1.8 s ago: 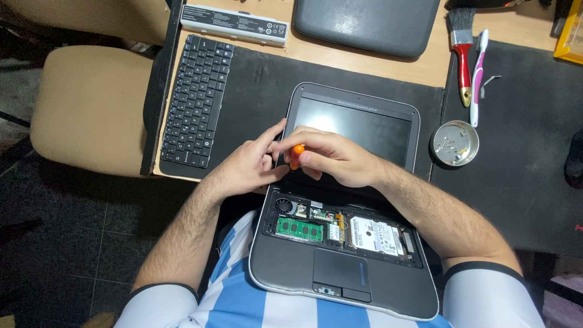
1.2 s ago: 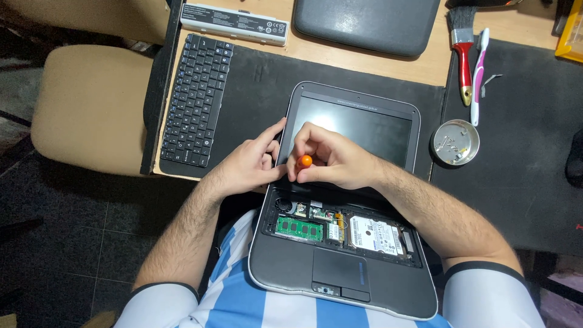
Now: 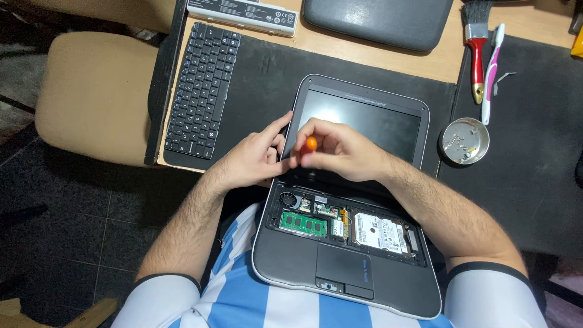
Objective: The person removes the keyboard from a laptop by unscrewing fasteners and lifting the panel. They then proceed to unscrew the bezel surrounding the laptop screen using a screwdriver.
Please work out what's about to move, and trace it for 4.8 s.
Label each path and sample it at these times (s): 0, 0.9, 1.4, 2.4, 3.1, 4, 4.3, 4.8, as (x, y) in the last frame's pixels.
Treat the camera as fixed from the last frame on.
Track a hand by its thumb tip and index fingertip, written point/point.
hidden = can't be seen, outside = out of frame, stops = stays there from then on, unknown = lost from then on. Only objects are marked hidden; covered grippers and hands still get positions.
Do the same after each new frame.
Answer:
orange-handled screwdriver: (309, 147) (490, 147) (507, 133) (459, 84) (450, 94) (456, 116) (448, 117) (449, 121)
open laptop with exposed internals: (350, 193) (347, 194) (344, 197) (358, 205) (348, 212) stops
left hand: (288, 165)/(290, 115) (296, 143)/(285, 101) (329, 75)/(318, 75) (342, 87)/(348, 83) (327, 101)/(324, 103) (322, 96)/(319, 95) (319, 96)/(316, 97) (304, 98)/(299, 102)
right hand: (299, 164)/(291, 146) (459, 150)/(465, 141) (483, 133)/(488, 131) (447, 87)/(461, 76) (437, 99)/(446, 83) (437, 121)/(448, 111) (465, 102)/(441, 109) (463, 117)/(446, 109)

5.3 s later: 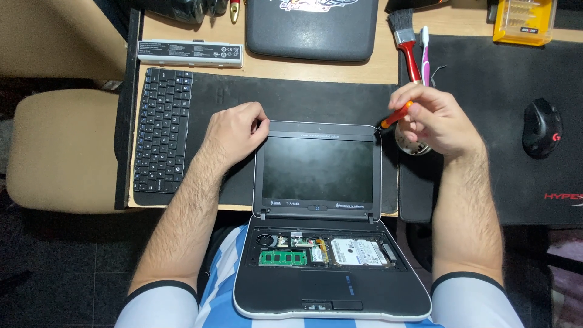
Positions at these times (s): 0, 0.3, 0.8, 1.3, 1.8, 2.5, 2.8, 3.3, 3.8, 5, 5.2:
orange-handled screwdriver: (394, 117) (401, 120) (394, 118) (399, 115) (397, 118) (399, 117) (399, 114) (392, 110) (448, 91) (330, 107) (275, 97)
right hand: (407, 103)/(399, 105) (402, 121)/(403, 109) (408, 107)/(396, 110) (409, 110)/(398, 97) (402, 115)/(398, 105) (396, 121)/(398, 106) (394, 123)/(396, 98) (388, 114)/(378, 93) (422, 112)/(433, 91) (323, 127)/(319, 93) (274, 113)/(270, 85)

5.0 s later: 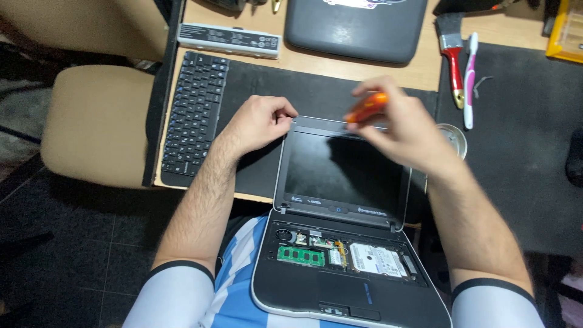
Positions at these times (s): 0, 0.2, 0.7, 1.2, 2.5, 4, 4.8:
orange-handled screwdriver: (366, 109) (311, 94) (301, 96) (297, 110) (301, 100) stops
right hand: (356, 129)/(357, 94) (307, 110)/(307, 81) (300, 110)/(296, 86) (294, 95)/(286, 91) (307, 89)/(292, 84) (301, 95)/(296, 91) (308, 89)/(289, 78)

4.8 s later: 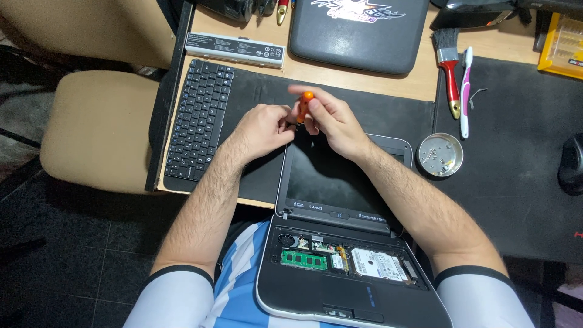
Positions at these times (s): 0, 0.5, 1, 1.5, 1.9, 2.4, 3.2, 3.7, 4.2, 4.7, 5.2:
orange-handled screwdriver: (303, 108) (317, 100) (336, 102) (475, 145) (487, 148) (475, 140) (454, 129) (441, 136) (440, 137) (443, 132) (443, 133)
round metal tin of screws: (440, 155) (440, 155) (440, 155) (440, 155) (440, 155) (459, 146) (473, 145) (486, 144) stops
left hand: (293, 130)/(292, 127) (292, 129)/(292, 127) (291, 128)/(293, 127) (289, 129)/(291, 127) (293, 128)/(296, 126) (301, 127)/(309, 127) (341, 129)/(334, 130) stops
right hand: (311, 99)/(292, 88) (312, 98)/(310, 81) (334, 96)/(333, 85) (450, 144)/(459, 141) (463, 145)/(461, 138) (441, 153)/(468, 144) (438, 127)/(470, 111) (426, 130)/(454, 126) (424, 133)/(448, 126) (426, 125)/(454, 118) (424, 130)/(454, 122)

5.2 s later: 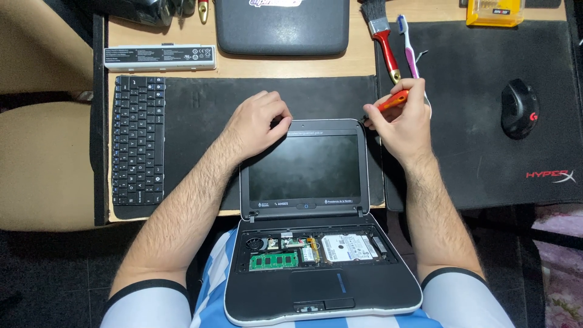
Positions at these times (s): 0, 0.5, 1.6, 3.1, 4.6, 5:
orange-handled screwdriver: (388, 104) (381, 104) (390, 94) (351, 101) (340, 87) (336, 86)
left hand: (289, 117)/(283, 120) (289, 118)/(284, 119) (298, 110)/(290, 123) (242, 119)/(243, 124) (239, 124)/(248, 130) (237, 125)/(249, 129)
right hand: (370, 105)/(395, 91) (363, 107)/(386, 93) (374, 106)/(394, 70) (336, 111)/(356, 76) (327, 100)/(336, 70) (319, 101)/(335, 69)

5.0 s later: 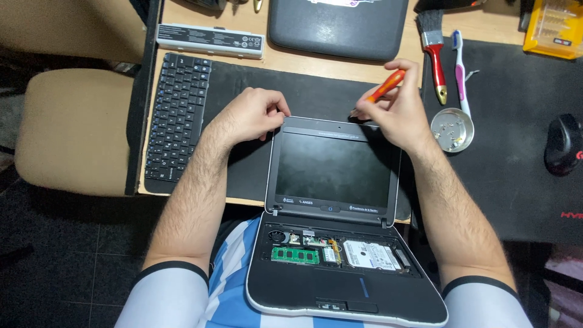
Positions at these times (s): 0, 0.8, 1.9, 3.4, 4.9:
orange-handled screwdriver: (381, 91) (338, 93) (339, 85) (297, 90) (291, 80)
right hand: (360, 105)/(383, 74) (324, 110)/(338, 74) (323, 103)/(340, 70) (285, 105)/(299, 79) (281, 100)/(284, 63)

